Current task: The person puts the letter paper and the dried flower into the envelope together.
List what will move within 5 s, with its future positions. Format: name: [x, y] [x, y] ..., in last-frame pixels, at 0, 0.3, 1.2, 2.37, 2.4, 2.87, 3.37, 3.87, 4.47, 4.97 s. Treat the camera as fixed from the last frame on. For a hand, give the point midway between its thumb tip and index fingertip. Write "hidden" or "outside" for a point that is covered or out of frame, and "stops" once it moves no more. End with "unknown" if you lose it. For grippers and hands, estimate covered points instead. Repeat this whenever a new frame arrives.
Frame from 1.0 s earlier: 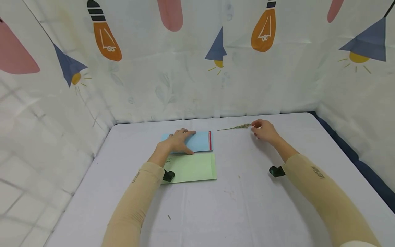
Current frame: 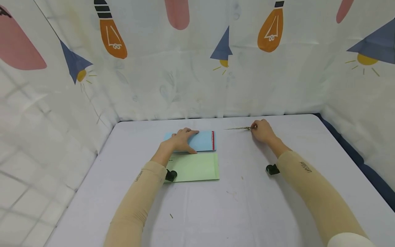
dried flower sprig: [244, 128] [241, 128] [240, 132] [226, 143] [225, 143] [222, 144] [221, 144] [220, 143] [218, 143] [217, 144]
right hand: [248, 129] [247, 130] [245, 136] [231, 143] [231, 143] [226, 144] [224, 143] [223, 142] [218, 145] [216, 145]

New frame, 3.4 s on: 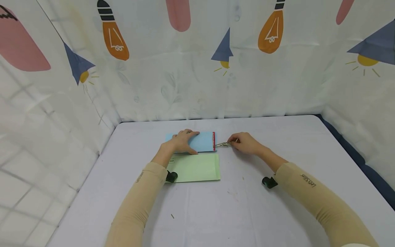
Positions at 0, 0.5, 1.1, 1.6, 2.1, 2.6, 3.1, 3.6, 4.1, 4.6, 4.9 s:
right hand: [225, 144] [224, 143] [219, 145] [217, 146] [215, 147] [214, 147] [213, 147] [212, 147] [208, 146] [208, 146] [210, 144]

